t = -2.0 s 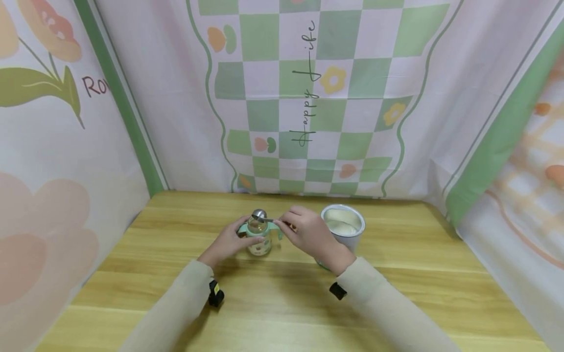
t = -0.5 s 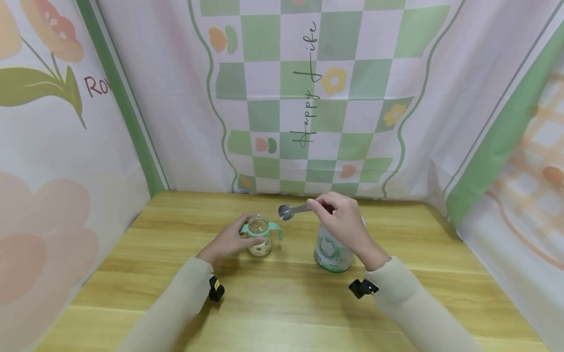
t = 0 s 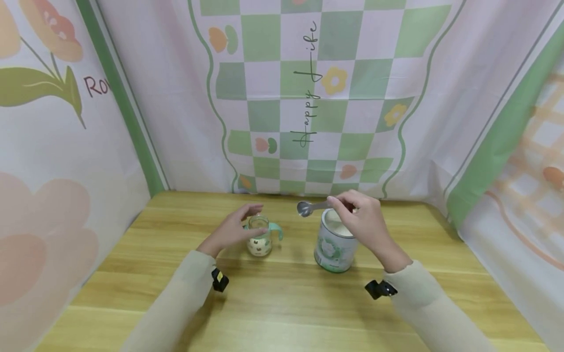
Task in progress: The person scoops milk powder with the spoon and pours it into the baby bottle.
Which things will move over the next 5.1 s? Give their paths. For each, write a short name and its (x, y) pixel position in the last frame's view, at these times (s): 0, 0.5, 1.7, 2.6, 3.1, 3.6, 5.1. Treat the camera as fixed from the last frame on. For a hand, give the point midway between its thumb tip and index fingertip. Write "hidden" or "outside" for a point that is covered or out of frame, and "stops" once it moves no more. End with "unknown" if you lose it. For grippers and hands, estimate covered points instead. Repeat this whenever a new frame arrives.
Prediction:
metal measuring spoon: (314, 207) (330, 209) (350, 222) (350, 227) (347, 230) (341, 229) (344, 224)
left hand: (277, 216) (288, 212) (337, 223) (354, 225) stops
right hand: (342, 205) (359, 208) (368, 219) (364, 225) (362, 230) (357, 232) (359, 221)

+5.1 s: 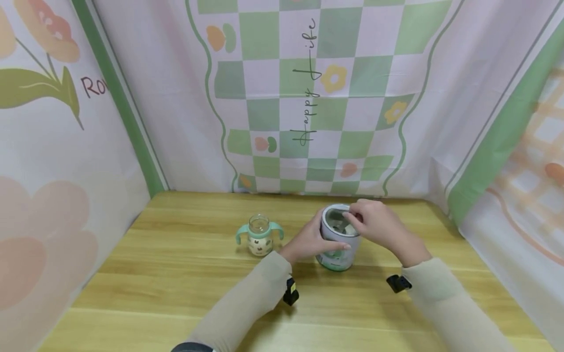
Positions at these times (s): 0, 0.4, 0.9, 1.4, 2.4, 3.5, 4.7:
metal measuring spoon: (345, 223) (336, 225) (344, 223) (347, 218) (350, 219) (355, 217) (346, 207)
left hand: (355, 225) (354, 225) (356, 225) (356, 225) (355, 226) (355, 225) (336, 215)
right hand: (360, 219) (350, 227) (360, 222) (371, 213) (375, 214) (384, 209) (377, 200)

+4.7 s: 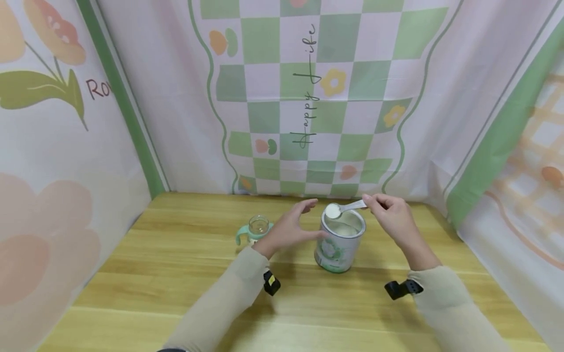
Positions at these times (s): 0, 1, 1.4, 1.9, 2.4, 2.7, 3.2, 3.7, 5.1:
metal measuring spoon: (345, 208) (303, 207) (288, 209) (277, 209) (271, 212) (269, 216) (270, 222) stops
left hand: (335, 216) (290, 214) (276, 219) (276, 226) stops
right hand: (375, 202) (332, 202) (313, 203) (302, 204) (291, 208) (287, 212) (284, 223) (287, 228) (287, 228)

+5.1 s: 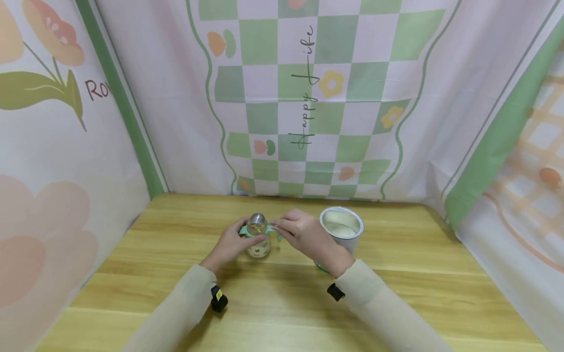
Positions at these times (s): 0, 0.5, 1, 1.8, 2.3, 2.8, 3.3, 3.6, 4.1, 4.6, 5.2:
metal measuring spoon: (268, 223) (267, 223) (267, 222) (277, 213) (290, 212) (311, 209) (328, 206) (338, 205) (349, 212) (347, 223) (346, 225)
left hand: (273, 226) (273, 226) (273, 226) (273, 226) (273, 226) (280, 224) (299, 214) (315, 215) (334, 224) (344, 224) (352, 227)
right hand: (285, 228) (284, 229) (284, 227) (302, 209) (317, 205) (338, 201) (356, 199) (366, 198) (374, 206) (366, 216) (360, 221)

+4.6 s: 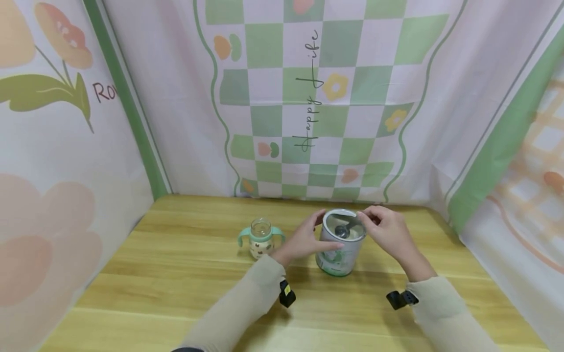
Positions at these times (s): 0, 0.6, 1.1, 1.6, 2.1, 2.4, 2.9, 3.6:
left hand: (348, 226) (356, 229) (356, 230) (356, 230) (355, 230) (356, 230) (346, 225) (325, 216)

